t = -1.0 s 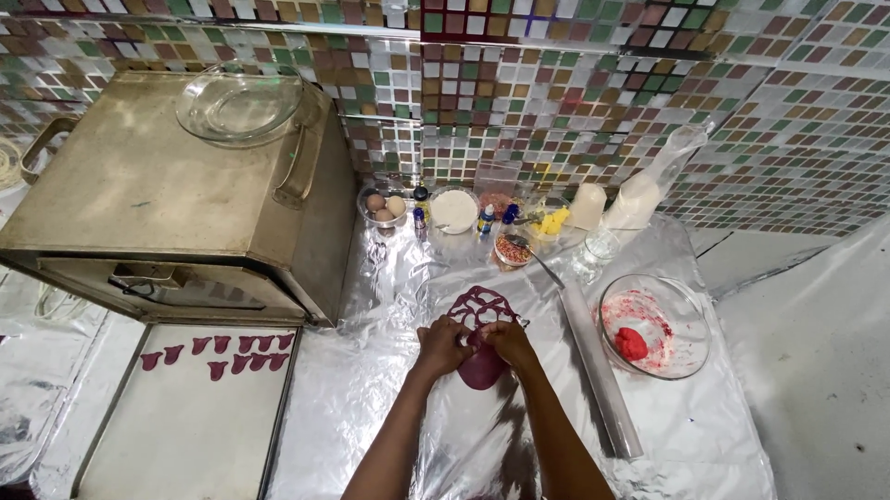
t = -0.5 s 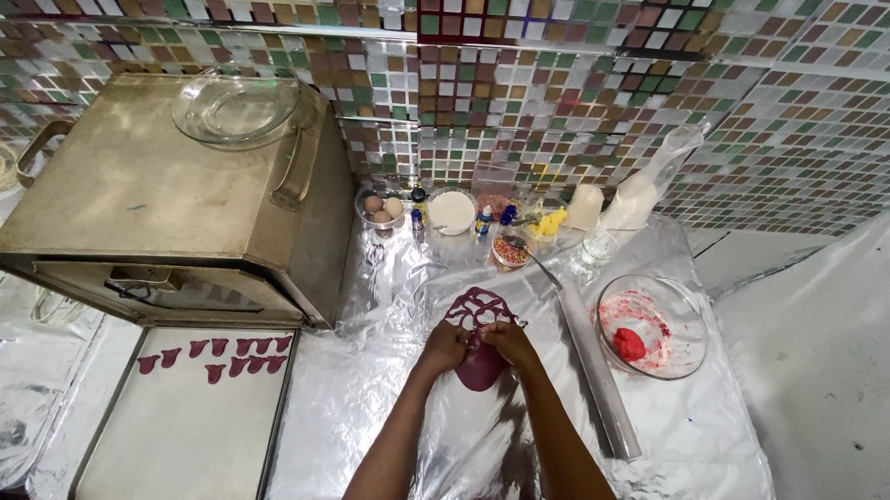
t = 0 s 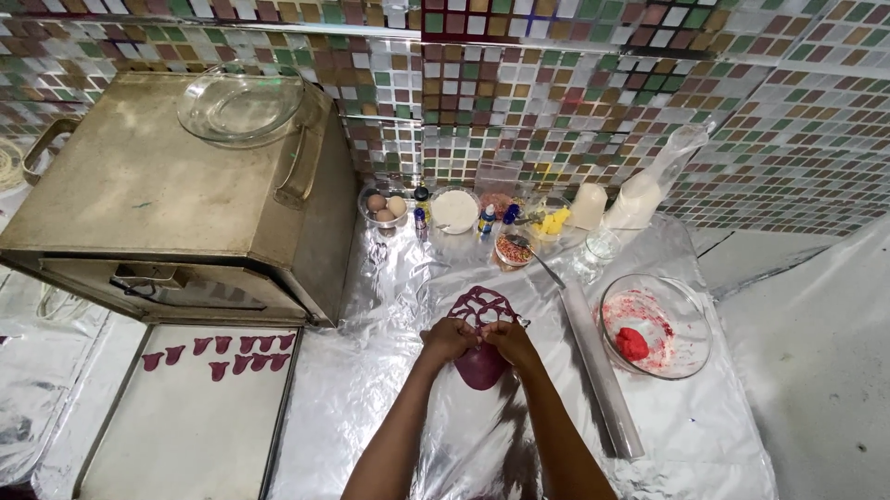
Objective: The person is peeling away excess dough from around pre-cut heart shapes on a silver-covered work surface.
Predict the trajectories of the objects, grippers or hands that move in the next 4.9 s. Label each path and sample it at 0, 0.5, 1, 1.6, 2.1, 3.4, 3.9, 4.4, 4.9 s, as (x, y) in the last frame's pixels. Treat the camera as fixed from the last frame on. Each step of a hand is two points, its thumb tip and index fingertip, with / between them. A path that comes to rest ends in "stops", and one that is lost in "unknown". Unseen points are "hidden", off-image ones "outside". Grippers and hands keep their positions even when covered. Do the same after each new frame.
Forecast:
small purple dough cutout: (474, 337) (475, 338) (473, 334) (468, 330) hidden (196, 366) stops
small metal cookie cutter: (478, 333) (479, 333) (480, 332) (478, 331) (503, 332) stops
left hand: (477, 341)/(475, 335) (480, 341)/(475, 341) (478, 337)/(474, 337) (471, 332)/(470, 326) (304, 330)/(294, 323) (195, 363)/(191, 367) (191, 362)/(187, 366) (203, 362)/(192, 368) (205, 364)/(191, 369)
right hand: (479, 335)/(476, 332) (481, 335)/(480, 331) (486, 332)/(484, 329) (485, 334)/(477, 322) (505, 337)/(501, 329) (509, 347)/(502, 340) stops

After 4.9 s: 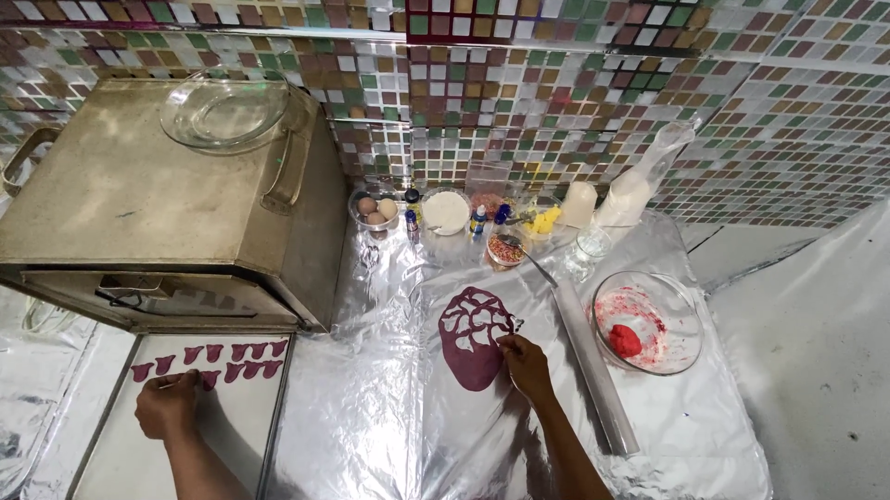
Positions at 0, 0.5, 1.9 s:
small metal cookie cutter: (498, 340) (511, 337) (523, 327)
left hand: (196, 374)/(182, 379) (200, 375)/(177, 377) (376, 348)/(374, 342)
right hand: (506, 349)/(496, 340) (519, 339)/(511, 334) (523, 326)/(525, 315)

